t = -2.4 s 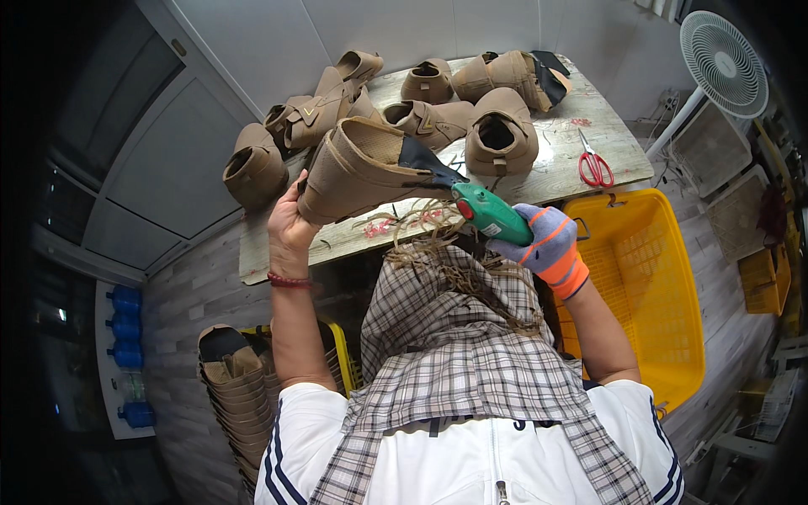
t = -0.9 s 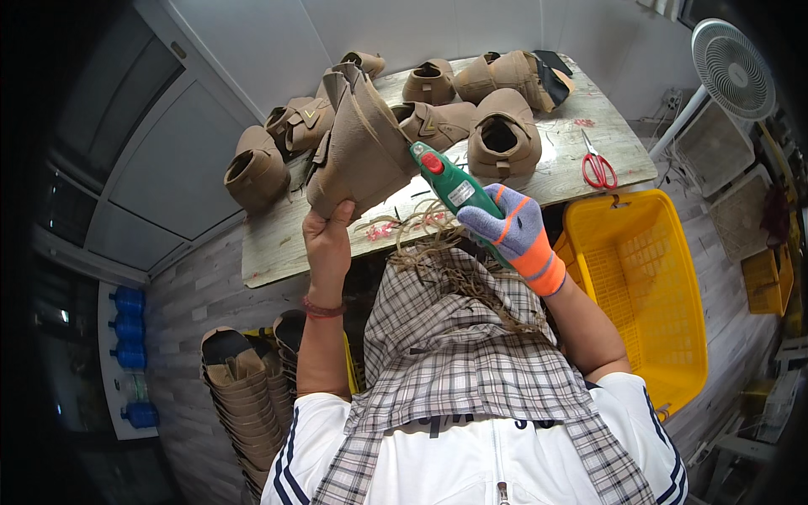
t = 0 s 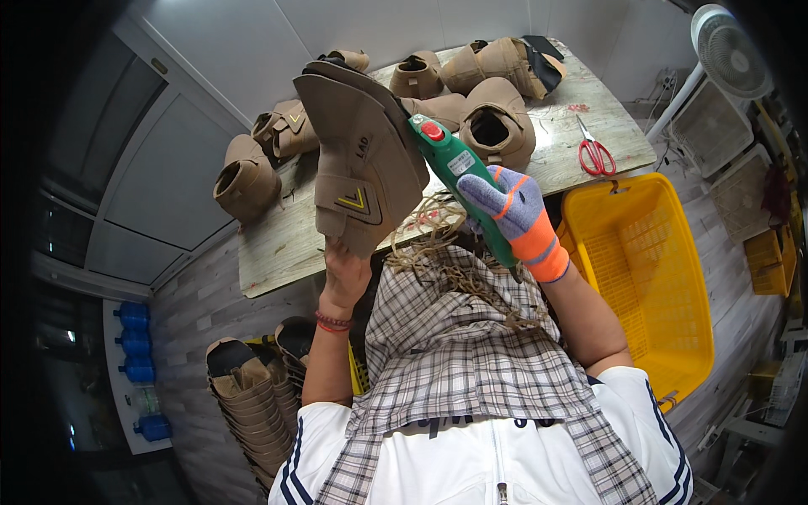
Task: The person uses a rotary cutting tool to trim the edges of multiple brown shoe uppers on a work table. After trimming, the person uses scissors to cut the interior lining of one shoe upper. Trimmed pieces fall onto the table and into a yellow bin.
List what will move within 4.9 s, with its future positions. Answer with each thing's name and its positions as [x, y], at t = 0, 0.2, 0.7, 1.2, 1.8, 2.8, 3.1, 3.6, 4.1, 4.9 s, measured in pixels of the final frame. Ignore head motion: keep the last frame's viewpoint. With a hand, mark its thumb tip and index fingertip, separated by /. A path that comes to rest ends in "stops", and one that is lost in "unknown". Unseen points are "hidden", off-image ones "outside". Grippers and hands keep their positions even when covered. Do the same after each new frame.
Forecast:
green electric cutter: [457, 167] [465, 149] [525, 147] [504, 194] [497, 217] [457, 203] [463, 185] [481, 164] [531, 136] [590, 175]
brown shoe upper: [376, 96] [388, 99] [378, 58] [406, 72] stops
brown shoe upper: [362, 164] [369, 167] [335, 62] [332, 133] [359, 161] [351, 149] [357, 132] [382, 126] [380, 103] [363, 57]
left hand: [363, 244]/[372, 225] [360, 237]/[352, 211] [334, 73]/[332, 69] [263, 135]/[279, 118] [300, 159]/[318, 146] [313, 187]/[321, 162] [361, 195]/[362, 184] [391, 205]/[383, 184] [367, 180]/[343, 143] [459, 75]/[450, 78]
right hand: [461, 184]/[464, 192] [472, 168]/[469, 174] [530, 169]/[530, 182] [499, 225]/[528, 195] [496, 253]/[521, 221] [458, 240]/[473, 212] [463, 220]/[473, 202] [484, 188]/[484, 195] [546, 151]/[532, 166] [598, 186]/[585, 195]

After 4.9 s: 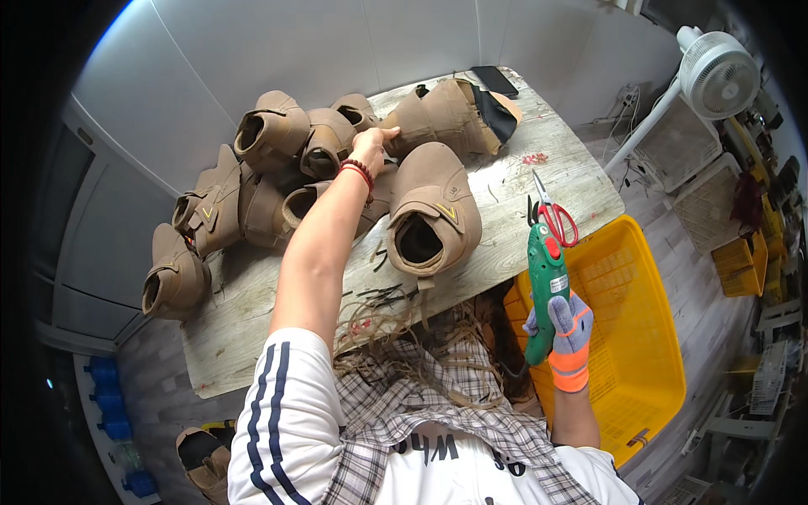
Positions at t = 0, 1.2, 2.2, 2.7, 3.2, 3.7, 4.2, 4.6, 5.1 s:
green electric cutter: [548, 278] [427, 361] [382, 376] [370, 347] [388, 329] [428, 288] [557, 281] [561, 270] [547, 276]
brown shoe upper: [414, 121] [255, 319] [244, 335] [247, 298] [275, 272] [276, 227] [246, 124] [267, 128] [267, 128]
brown shoe upper: [442, 116] [442, 116] [442, 116] [442, 116] [442, 116] [442, 116] [442, 116] [441, 116] [345, 104]
brown shoe upper: hidden hidden hidden hidden hidden hidden hidden [460, 117] [374, 102]
brown shoe upper: hidden hidden hidden hidden hidden hidden hidden [472, 122] [390, 109]
brown shoe upper: hidden hidden hidden hidden hidden hidden hidden [488, 123] [404, 112]
left hand: [396, 128]/[387, 131] [201, 303]/[214, 285] [218, 366]/[209, 336] [275, 368]/[256, 344] [300, 367]/[306, 357] [268, 342]/[278, 340] [313, 103]/[315, 91] [429, 120]/[408, 132] [341, 99]/[343, 90]
right hand: [556, 297]/[541, 297] [429, 395]/[455, 364] [389, 420]/[404, 372] [376, 395]/[393, 362] [397, 364]/[406, 352] [448, 320]/[435, 316] [573, 298]/[549, 302] [575, 286]/[549, 288] [554, 302]/[543, 299]

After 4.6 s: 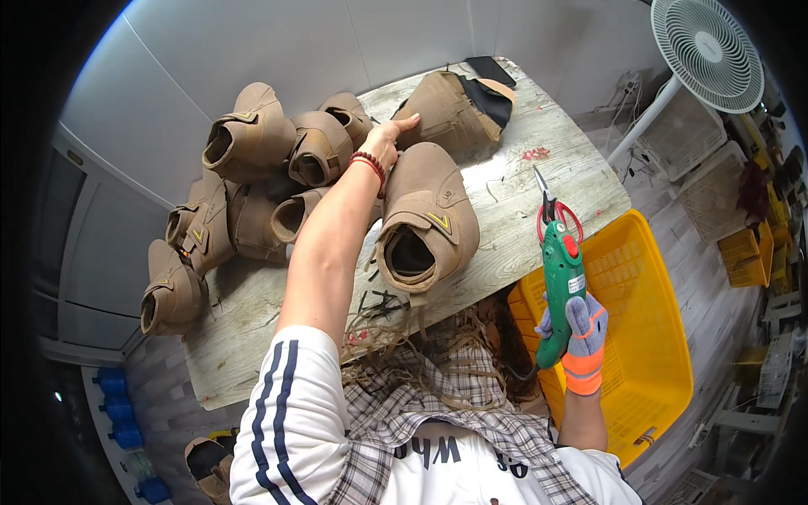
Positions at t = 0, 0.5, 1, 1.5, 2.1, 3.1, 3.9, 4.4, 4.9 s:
green electric cutter: [563, 278] [547, 288] [441, 354] [422, 391] [407, 405] [352, 387] [354, 365] [359, 373] [403, 337]
brown shoe upper: [432, 111] [319, 112] [177, 356] [244, 409] [262, 406] [229, 444] [263, 380] [265, 364] [187, 326]
brown shoe upper: [452, 111] [356, 104] [216, 284] [274, 341] [294, 339] [234, 348] [250, 265] [245, 252] [201, 205]
brown shoe upper: [465, 116] [372, 111] [368, 160] stops
brown shoe upper: [482, 116] [386, 113] [398, 152] stops
left hand: [419, 116]/[399, 129] [319, 104]/[321, 94] [153, 319]/[158, 300] [212, 360]/[225, 350] [228, 356]/[243, 343] [254, 421]/[239, 403] [302, 406]/[305, 396] [310, 398]/[310, 383] [223, 344]/[209, 332]
right hand: [577, 297]/[551, 296] [555, 317]/[543, 312] [438, 392]/[465, 354] [429, 419]/[451, 390] [415, 435]/[429, 401] [362, 424]/[379, 389] [370, 398]/[385, 391] [367, 404]/[381, 385] [421, 368]/[425, 364]

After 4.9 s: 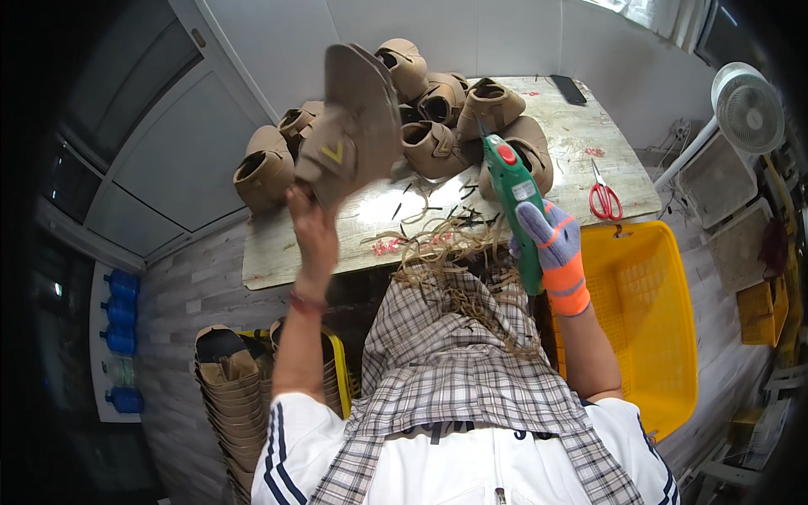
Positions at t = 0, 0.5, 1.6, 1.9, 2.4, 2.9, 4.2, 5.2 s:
green electric cutter: [515, 187] [513, 208] [507, 253] [496, 248] [483, 228] [500, 197] [593, 213] [538, 227]
brown shoe upper: [351, 133] [315, 103] [392, 186] [391, 182] [388, 161] [407, 134] [334, 91] [334, 91]
brown shoe upper: [381, 78] [345, 64] stops
brown shoe upper: [487, 107] [487, 107] [487, 107] [487, 107] [487, 107] [487, 107] [493, 103] [358, 147]
left hand: [327, 199]/[321, 183] [287, 107]/[296, 97] [347, 174]/[369, 166] [341, 172]/[362, 158] [348, 191]/[356, 162] [412, 218]/[414, 205] [478, 107]/[474, 102] [304, 170]/[310, 158]
right hand: [526, 205]/[519, 222] [511, 233]/[520, 228] [502, 283]/[527, 258] [489, 281]/[515, 247] [482, 261]/[494, 235] [500, 226]/[503, 226] [599, 229]/[588, 238] [531, 253]/[550, 237]

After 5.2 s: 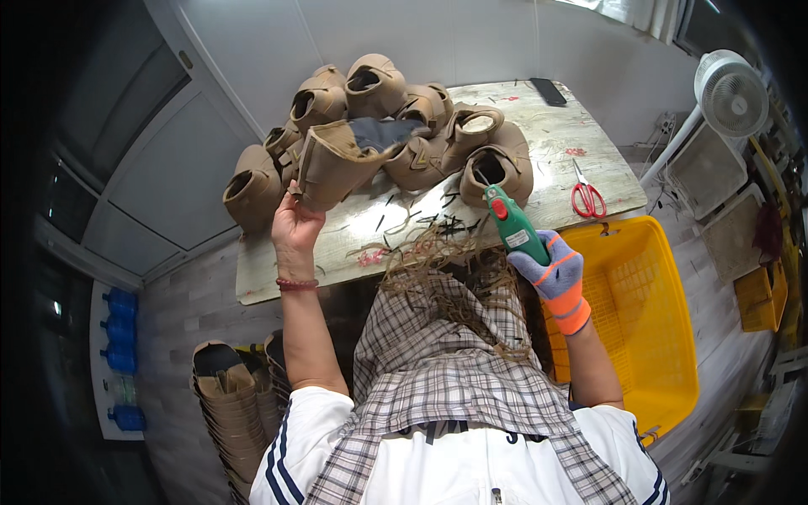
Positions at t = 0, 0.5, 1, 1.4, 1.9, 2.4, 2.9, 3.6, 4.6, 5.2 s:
green electric cutter: [515, 230] [485, 262] [470, 267] [453, 266] [449, 228] [467, 216] [469, 207] [493, 168] [545, 246] [526, 258]
brown shoe upper: [341, 162] [349, 205] [358, 210] [347, 201] [337, 173] [357, 160] [378, 149] [407, 168] [342, 77] [342, 77]
brown shoe upper: [471, 134] [471, 134] [471, 134] [471, 134] [471, 134] [471, 134] [471, 134] hidden [404, 207] [362, 242]
left hand: [290, 186]/[296, 174] [294, 208]/[300, 202] [302, 211]/[310, 205] [289, 217]/[297, 206] [308, 231]/[305, 196] [339, 230]/[331, 197] [376, 229]/[373, 205] [377, 257]/[381, 256] [389, 242]/[385, 236] [355, 265]/[339, 263]
right hand: [509, 256]/[529, 240] [484, 291]/[507, 262] [470, 294]/[492, 267] [452, 300]/[473, 257] [446, 271]/[461, 238] [462, 248]/[479, 226] [464, 240]/[479, 226] [505, 192]/[494, 207] [547, 263]/[544, 269] [529, 273]/[527, 279]

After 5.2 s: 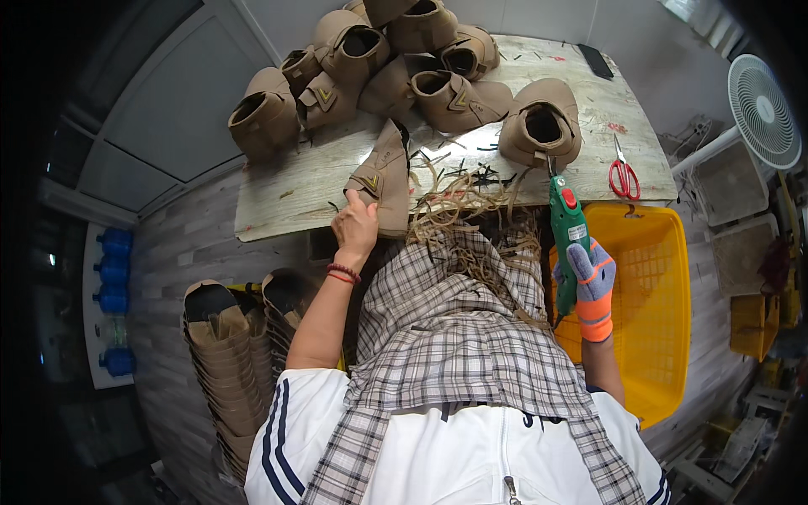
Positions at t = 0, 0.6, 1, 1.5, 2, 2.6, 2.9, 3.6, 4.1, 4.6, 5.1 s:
green electric cutter: [569, 227] [542, 218] [527, 239] [514, 240] [522, 239] [502, 220] [496, 200] [503, 195] [511, 172] [532, 163] [599, 182]
brown shoe upper: [383, 179] [372, 161] [390, 157] [402, 155] [395, 145] [409, 139] [409, 131] [411, 114] [423, 119] [439, 128] [435, 118]
left hand: [372, 204]/[353, 200] [318, 150]/[326, 145] [326, 135]/[336, 134] [342, 134]/[349, 133] [331, 126]/[340, 123] [336, 141]/[350, 129] [344, 168]/[344, 144] [358, 189]/[344, 156] [404, 200]/[406, 186] [394, 229]/[399, 229] [357, 156]/[361, 136]
right hand: [573, 244]/[566, 249] [536, 246]/[551, 232] [522, 269]/[550, 247] [509, 274]/[536, 245] [518, 272]/[546, 243] [498, 261]/[519, 225] [493, 238]/[508, 212] [502, 231]/[514, 209] [512, 204]/[513, 204] [535, 187]/[531, 200] [602, 189]/[593, 200]

